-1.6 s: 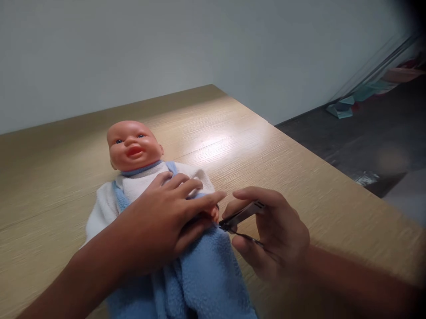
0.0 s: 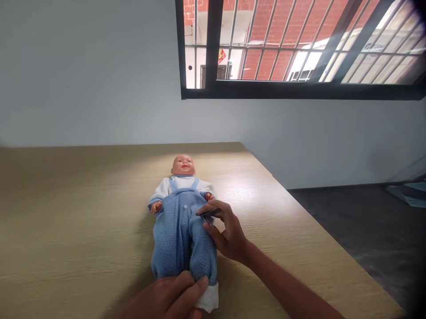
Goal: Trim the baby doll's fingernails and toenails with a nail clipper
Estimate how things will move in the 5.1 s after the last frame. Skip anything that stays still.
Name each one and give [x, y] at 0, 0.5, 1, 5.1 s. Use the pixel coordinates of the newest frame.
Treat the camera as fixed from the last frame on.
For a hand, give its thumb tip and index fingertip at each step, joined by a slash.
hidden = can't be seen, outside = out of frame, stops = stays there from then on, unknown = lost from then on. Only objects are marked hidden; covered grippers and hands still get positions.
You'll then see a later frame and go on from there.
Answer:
metal nail clipper: [210, 214] [214, 204] [176, 199] [174, 314]
baby doll in blue overalls: [184, 222] [181, 221] [179, 222] [170, 222]
left hand: [192, 305]/[206, 282] [189, 308]/[201, 274] [189, 306]/[200, 271] [170, 305]/[195, 254]
right hand: [207, 223]/[209, 204] [209, 209]/[212, 195] [170, 199]/[168, 195] outside/[195, 279]

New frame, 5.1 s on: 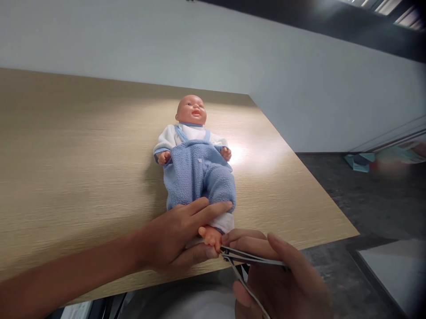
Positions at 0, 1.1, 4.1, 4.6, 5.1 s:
metal nail clipper: [245, 266] hidden hidden [210, 279] [205, 268]

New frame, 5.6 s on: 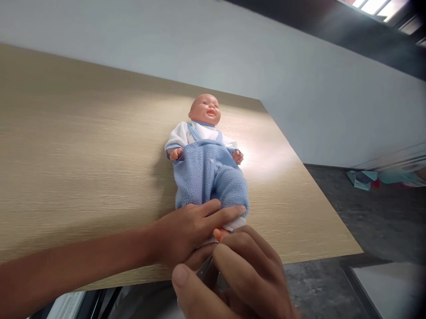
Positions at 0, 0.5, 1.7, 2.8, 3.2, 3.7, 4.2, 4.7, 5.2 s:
metal nail clipper: [209, 271] [234, 267] [230, 202] [258, 207] [249, 207] [240, 207] [237, 215] [220, 207] [225, 211]
left hand: [228, 245]/[246, 210] [229, 251]/[245, 212] [223, 241]/[224, 247] [230, 272]/[234, 233] [208, 252]/[222, 239] [216, 249]/[232, 246] [205, 251]/[220, 244] [194, 244]/[201, 239] [195, 247]/[205, 240]
right hand: [207, 261]/[185, 275] [226, 254]/[242, 213] [215, 216]/[217, 191] [268, 212]/[252, 177] [246, 213]/[245, 182] [235, 209]/[236, 186] [232, 212]/[235, 191] [210, 213]/[221, 188] [216, 217]/[226, 193]

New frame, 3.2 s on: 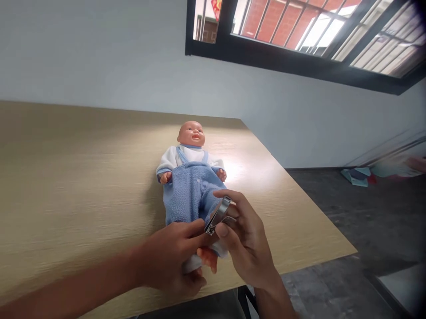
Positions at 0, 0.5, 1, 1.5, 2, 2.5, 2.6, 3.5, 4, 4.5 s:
metal nail clipper: [218, 216] [218, 218] [217, 226] [202, 221] [206, 224] [205, 221] [201, 222] [217, 197] [208, 181] [210, 182]
left hand: [199, 269]/[210, 253] [207, 265]/[222, 260] [196, 269]/[210, 259] [186, 263]/[192, 257] [186, 266]/[195, 257] [189, 256]/[195, 246] [190, 259]/[194, 247] [199, 266]/[199, 229] [179, 203]/[189, 189] [181, 236]/[196, 211]
right hand: [215, 222]/[215, 196] [213, 221]/[214, 200] [212, 224]/[214, 205] [194, 229]/[201, 204] [200, 231]/[205, 208] [195, 228]/[200, 209] [194, 228]/[199, 208] [214, 199]/[216, 181] [208, 178]/[207, 169] [210, 179]/[209, 168]

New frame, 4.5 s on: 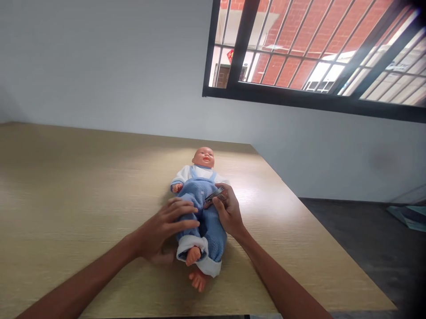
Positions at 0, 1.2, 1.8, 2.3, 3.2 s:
metal nail clipper: [214, 198] [212, 199] [214, 197] [230, 189] [214, 207]
baby doll in blue overalls: [201, 206] [201, 205] [202, 203] [205, 203] [193, 202]
left hand: [184, 246]/[199, 224] [180, 237]/[194, 202] [203, 289]/[222, 261] [213, 246]/[224, 226] [184, 244]/[195, 242]
right hand: [213, 196]/[214, 186] [215, 195]/[216, 186] [216, 196]/[216, 187] [234, 185]/[231, 181] [215, 217]/[219, 196]

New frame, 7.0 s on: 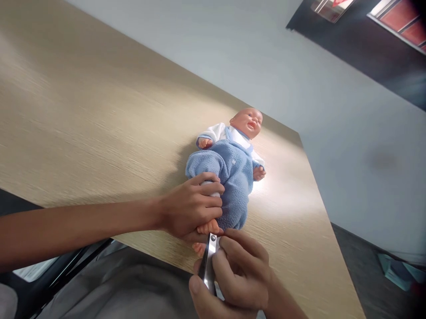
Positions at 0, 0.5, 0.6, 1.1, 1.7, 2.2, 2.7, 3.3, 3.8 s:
metal nail clipper: [210, 263] [208, 260] [212, 265] [207, 263] [205, 261] [199, 263] [205, 267] [202, 264] [201, 264]
left hand: [222, 233]/[210, 219] [221, 231]/[209, 219] [223, 233]/[210, 219] [220, 228]/[210, 220] [218, 227]/[210, 219] [216, 225]/[209, 220] [220, 231]/[210, 220] [215, 227]/[209, 220] [214, 226]/[209, 219]
right hand: [210, 251]/[201, 277] [209, 256]/[203, 277] [215, 256]/[215, 281] [209, 259]/[207, 269] [224, 245]/[207, 257] [202, 250]/[200, 262] [221, 258]/[210, 287] [205, 260]/[200, 268] [213, 248]/[203, 257]

